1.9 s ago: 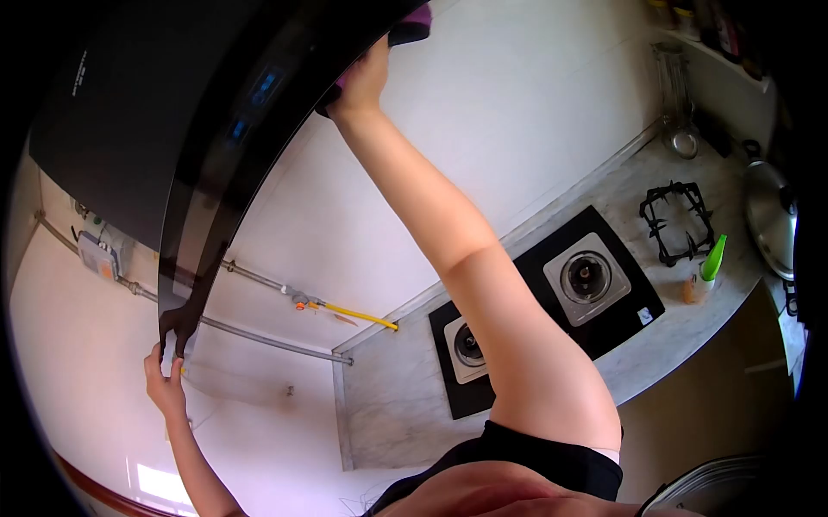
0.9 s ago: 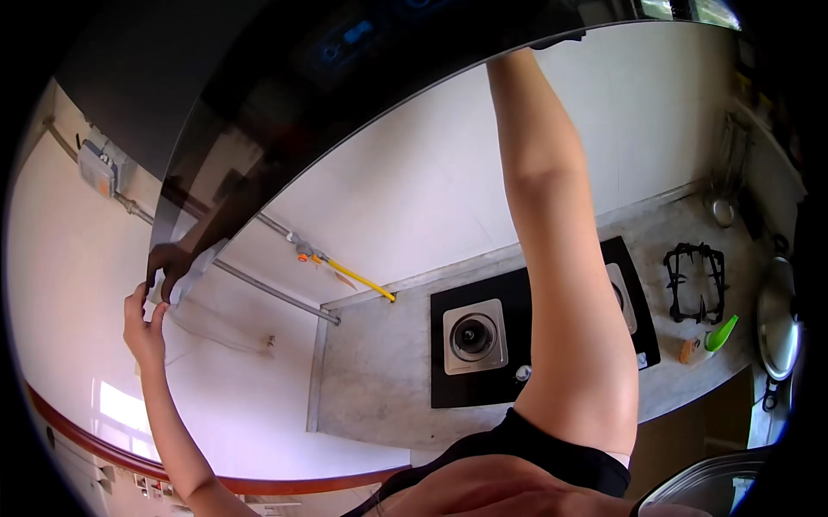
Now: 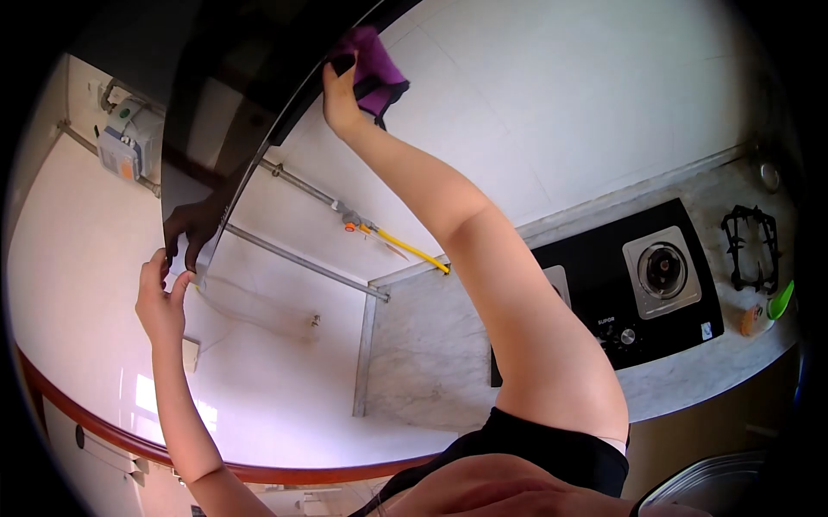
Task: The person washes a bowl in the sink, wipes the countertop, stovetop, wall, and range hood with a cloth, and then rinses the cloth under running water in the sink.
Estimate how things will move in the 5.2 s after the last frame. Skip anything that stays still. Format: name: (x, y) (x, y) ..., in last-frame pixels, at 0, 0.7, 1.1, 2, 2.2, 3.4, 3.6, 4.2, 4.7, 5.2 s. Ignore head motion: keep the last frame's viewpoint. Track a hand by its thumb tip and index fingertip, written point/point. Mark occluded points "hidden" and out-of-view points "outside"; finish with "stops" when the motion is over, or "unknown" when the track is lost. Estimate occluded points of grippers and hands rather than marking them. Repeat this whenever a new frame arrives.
purple and black cleaning cloth: (371, 72) (537, 22) (452, 73) outside outside (612, 5) (632, 9) outside (582, 101) (643, 41)
left hand: (186, 273)/(163, 251) (181, 274)/(160, 252) (179, 274)/(161, 252) (182, 276)/(159, 252) (180, 280)/(158, 260) (439, 367)/(416, 360) (447, 404)/(425, 401) (491, 426)/(484, 431) (482, 436)/(484, 437) (483, 436)/(481, 439)
right hand: (321, 69)/(340, 45) (493, 7)/outside (369, 88)/(370, 60) outside outside outside outside unknown

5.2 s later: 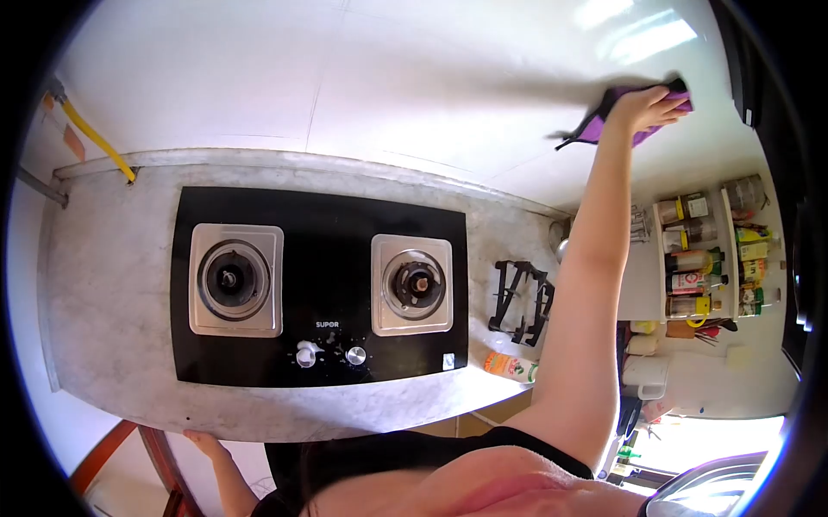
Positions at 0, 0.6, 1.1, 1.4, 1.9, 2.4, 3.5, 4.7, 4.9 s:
purple and black cleaning cloth: (626, 114) (432, 32) (437, 105) (279, 91) (250, 176) (441, 198) (468, 324) (401, 405) (456, 399)
left hand: (185, 430)/(183, 427) (188, 432)/(186, 425) (189, 430)/(186, 428) (186, 431)/(187, 423) (185, 431)/(186, 423) (182, 426)/(185, 418) (183, 428)/(187, 420) (232, 445)/(231, 442) (253, 452)/(252, 448)
right hand: (666, 87)/(686, 99) (325, 14)/outside (388, 117)/(384, 109) (238, 86)/(216, 76) (227, 199)/(214, 191) (420, 210)/(413, 195) (448, 337)/(457, 320) (376, 440)/(388, 416) (441, 426)/(438, 410)

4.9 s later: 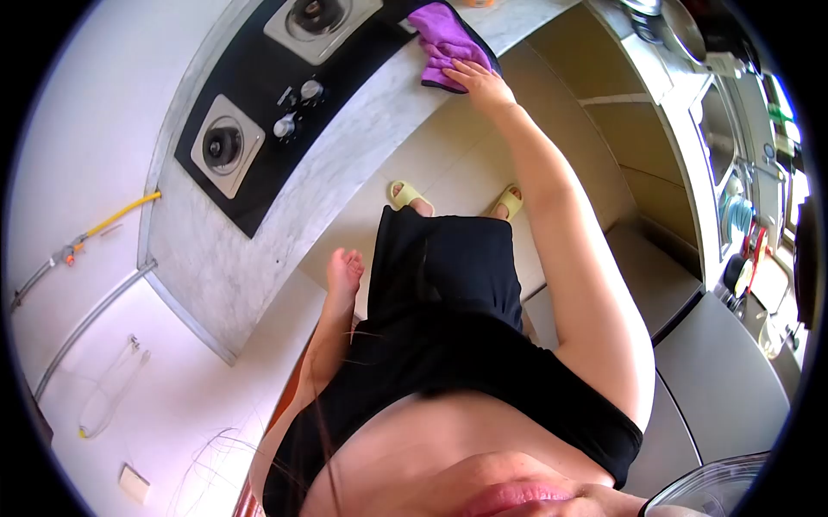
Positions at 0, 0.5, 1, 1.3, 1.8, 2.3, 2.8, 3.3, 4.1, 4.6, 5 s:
purple and black cleaning cloth: (452, 45) (667, 178) (746, 176) (751, 175) (749, 149) (748, 157) (750, 150) stops
left hand: (338, 248)/(344, 247) (586, 148)/(574, 142) (732, 142)/(721, 154) (761, 152)/(754, 163) (752, 152)/(749, 151) (753, 153)/(750, 155) (755, 143)/(750, 140) (752, 143)/(750, 147) (743, 142)/(744, 148) (758, 152)/(758, 141) (743, 135)/(744, 143)
right hand: (473, 85)/(445, 69) (680, 148)/(677, 145) (769, 204)/(767, 191) (757, 193)/(753, 181) (755, 181)/(757, 181) (755, 162)/(748, 155) (754, 156)/(752, 153) (754, 151)/(751, 151) (756, 152)/(756, 156) (753, 159)/(744, 147) (757, 153)/(758, 155)

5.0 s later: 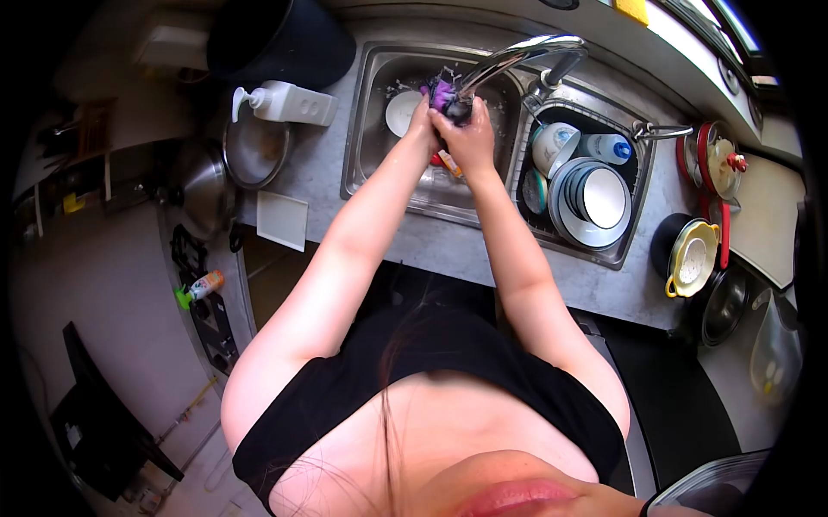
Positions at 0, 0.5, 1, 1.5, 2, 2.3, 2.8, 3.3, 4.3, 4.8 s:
purple and black cleaning cloth: (448, 100) (454, 114) (449, 110) (443, 105) (451, 112) (456, 107) (455, 106) (463, 112) (458, 120) (443, 118)
left hand: (438, 87)/(456, 91) (437, 88)/(456, 90) (452, 99)/(464, 100) (450, 91)/(465, 100) (438, 85)/(444, 83) (447, 92)/(464, 96) (448, 85)/(463, 96) (441, 92)/(444, 89) (436, 113)/(437, 98) (436, 93)/(453, 81)
right hand: (435, 112)/(457, 99) (487, 84)/(476, 86) (448, 100)/(458, 101) (426, 115)/(438, 110) (462, 96)/(456, 93) (447, 99)/(453, 99) (431, 118)/(446, 111) (488, 92)/(477, 93) (488, 104)/(485, 111) (455, 138)/(461, 108)

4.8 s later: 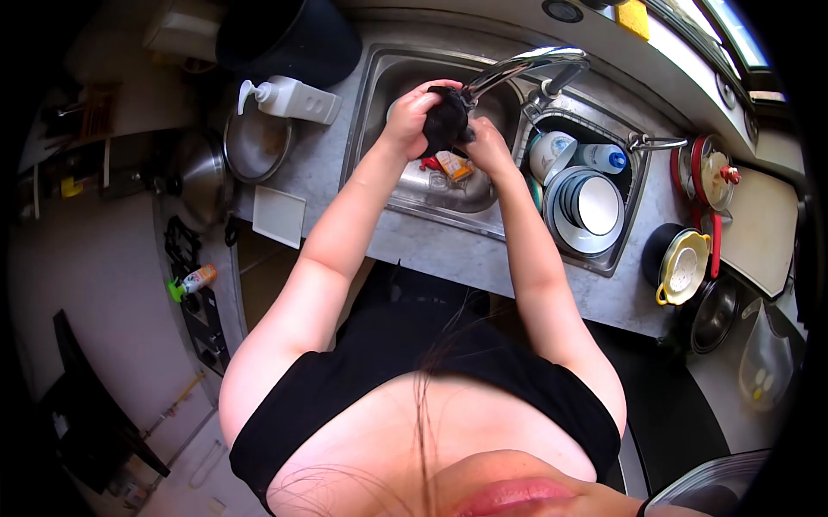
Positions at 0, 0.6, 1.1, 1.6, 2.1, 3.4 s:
purple and black cleaning cloth: (445, 121) (455, 126) (461, 128) (457, 123) (450, 116) (455, 126)
left hand: (441, 96)/(458, 86) (448, 92)/(472, 98) (454, 102)/(456, 93) (459, 98)/(461, 101) (444, 106)/(426, 87) (449, 88)/(451, 97)
right hand: (456, 142)/(463, 113) (484, 108)/(464, 101) (472, 104)/(480, 94) (465, 107)/(461, 109) (481, 99)/(469, 93) (464, 106)/(461, 110)

